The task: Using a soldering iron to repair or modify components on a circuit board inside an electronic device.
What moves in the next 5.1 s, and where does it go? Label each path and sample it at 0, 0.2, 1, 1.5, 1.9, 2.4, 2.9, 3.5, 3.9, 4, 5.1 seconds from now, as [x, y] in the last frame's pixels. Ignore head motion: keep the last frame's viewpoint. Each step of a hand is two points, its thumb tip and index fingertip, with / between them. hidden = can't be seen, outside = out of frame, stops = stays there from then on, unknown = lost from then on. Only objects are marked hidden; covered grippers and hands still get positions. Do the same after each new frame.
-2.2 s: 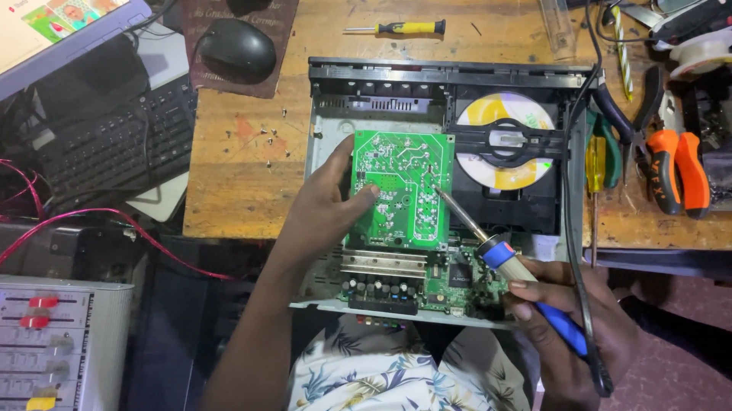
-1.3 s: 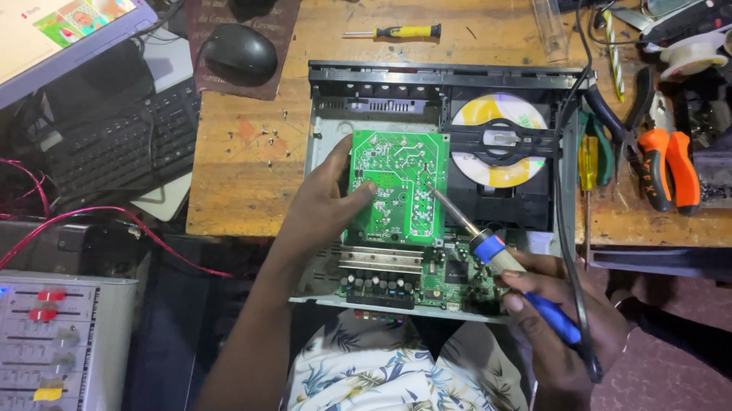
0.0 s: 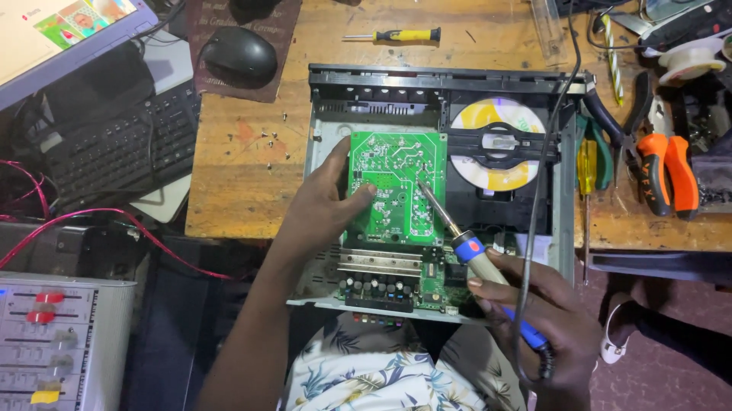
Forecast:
blue and grey soldering iron: [480, 264] [484, 266] [490, 267] [488, 267] [486, 265] [491, 265] stops
right hand: [488, 300]/[479, 286] [494, 300]/[485, 287] [493, 301]/[491, 288] [493, 301]/[495, 283] [490, 301]/[494, 281] [493, 297]/[498, 279] [497, 300]/[500, 278] [503, 304]/[503, 280] stops

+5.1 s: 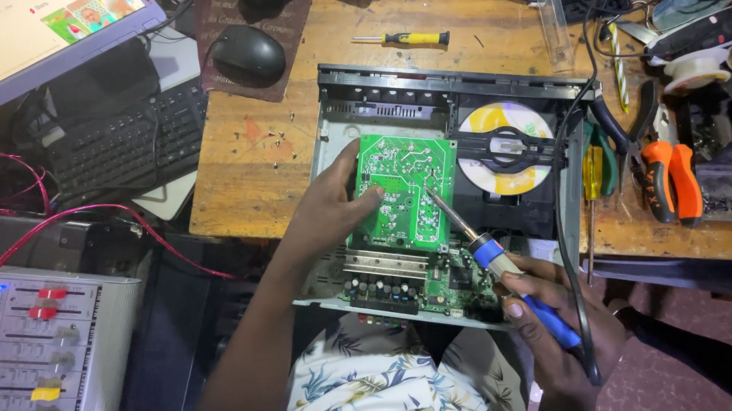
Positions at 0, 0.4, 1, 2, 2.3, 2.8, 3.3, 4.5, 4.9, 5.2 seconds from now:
blue and grey soldering iron: [502, 266] [503, 264] [506, 255] [507, 257] [501, 258] [489, 256] [507, 240] [530, 246] [517, 262] [507, 263]
left hand: [383, 188]/[357, 136] [382, 187]/[363, 135] [379, 193]/[357, 144] [371, 228]/[356, 155] [372, 226]/[356, 154] [371, 227]/[357, 153] [372, 225]/[358, 153] [398, 164]/[400, 159] [366, 237]/[378, 233] [356, 233]/[379, 226]
right hand: [510, 303]/[511, 280] [516, 307]/[511, 275] [520, 291]/[516, 264] [521, 294]/[520, 269] [503, 293]/[511, 273] [492, 295]/[497, 270] [516, 273]/[521, 252] [550, 270]/[553, 247] [543, 277]/[539, 265] [537, 279]/[527, 257]

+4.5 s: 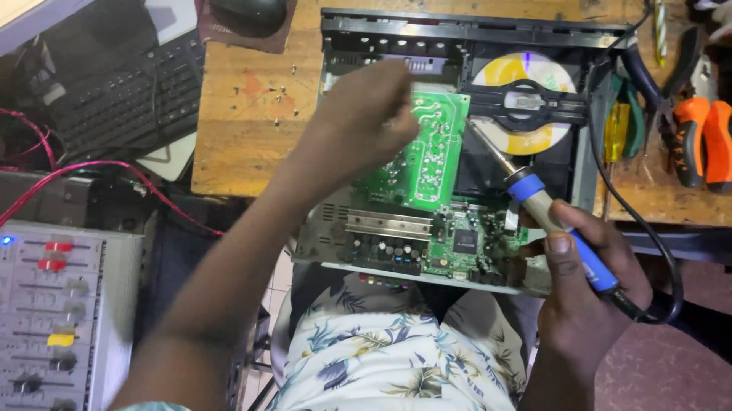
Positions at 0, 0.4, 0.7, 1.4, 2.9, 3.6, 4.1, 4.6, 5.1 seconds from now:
blue and grey soldering iron: [539, 205] [523, 223] [512, 222] [489, 227] [482, 234] [493, 228] [498, 219] [504, 215] [498, 218]
left hand: [403, 119]/[404, 113] [367, 195]/[379, 192] [357, 191]/[380, 184] [373, 169]/[379, 160] stops
right hand: [558, 230]/[564, 207] [550, 238]/[546, 225] [543, 237]/[535, 217] [510, 239]/[511, 224] [492, 253]/[495, 238] [512, 243]/[513, 224] [527, 218]/[514, 209] [544, 214]/[524, 207] [529, 222]/[514, 212]

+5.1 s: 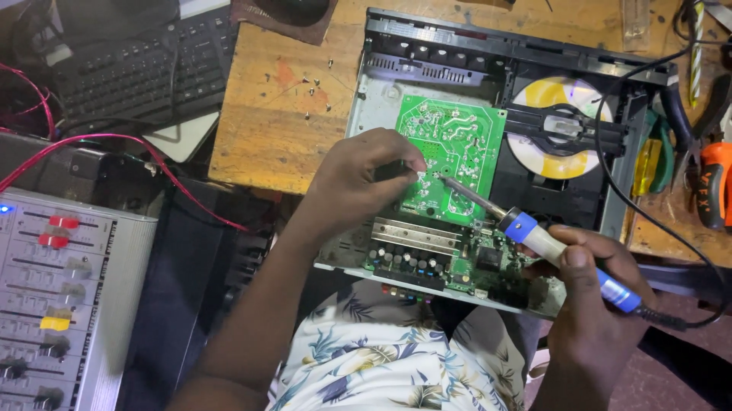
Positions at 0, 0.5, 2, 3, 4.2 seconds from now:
blue and grey soldering iron: [538, 240] [535, 243] [521, 255] stops
left hand: [416, 177]/[424, 167] [424, 174]/[438, 175] [422, 169]/[427, 178] [425, 164]/[432, 161] [420, 174]/[425, 174]
right hand: [575, 248]/[553, 235] [564, 255]/[563, 243] [533, 272]/[540, 268] [532, 272]/[543, 264] [536, 276]/[544, 261]

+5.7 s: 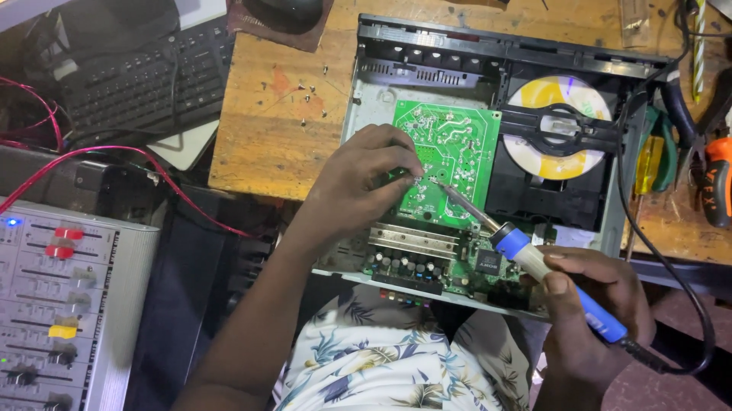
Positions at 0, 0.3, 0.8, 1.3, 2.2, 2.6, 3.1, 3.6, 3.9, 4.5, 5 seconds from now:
blue and grey soldering iron: [527, 257] [533, 257] [530, 255] [525, 255] [531, 258] [523, 256] [523, 257] [518, 260] [510, 273] [552, 261] [563, 258]
left hand: [418, 177]/[421, 179] [416, 178]/[420, 180] [416, 177]/[419, 179] [417, 178]/[421, 179] [418, 182]/[420, 180] [421, 183]/[421, 181] [421, 184]/[422, 179] [424, 186]/[423, 181] [421, 186]/[421, 184] [425, 195]/[428, 186] [428, 194]/[417, 198]
right hand: [552, 272]/[559, 264] [567, 274]/[569, 260] [561, 269]/[562, 257] [553, 269]/[555, 260] [568, 274]/[567, 260] [551, 271]/[552, 259] [549, 272]/[551, 258] [533, 292]/[526, 275] [529, 298]/[533, 278] [590, 280]/[589, 265] [600, 278]/[596, 264]

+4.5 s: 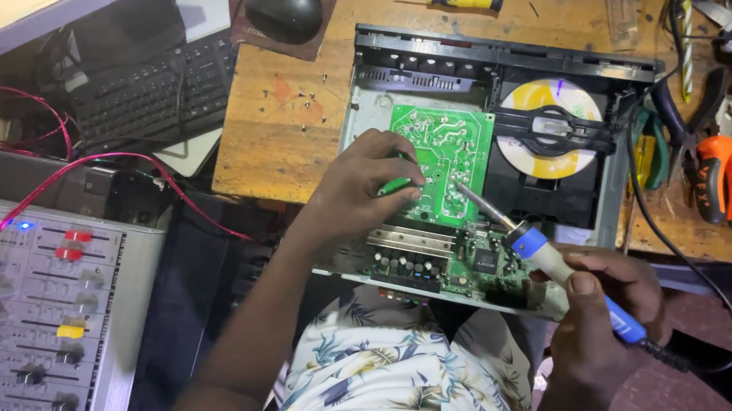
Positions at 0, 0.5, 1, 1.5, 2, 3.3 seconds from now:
blue and grey soldering iron: [544, 257] [555, 253] [557, 254] [563, 258] [560, 257] [559, 249]
left hand: [420, 194]/[423, 186] [424, 195]/[414, 199] [421, 192]/[406, 208] [394, 175]/[386, 168] [319, 124]/[318, 104] [413, 147]/[411, 103]
right hand: [581, 274]/[580, 260] [591, 271]/[587, 259] [593, 273]/[590, 258] [597, 275]/[590, 264] [596, 272]/[582, 260] [583, 264]/[560, 242]

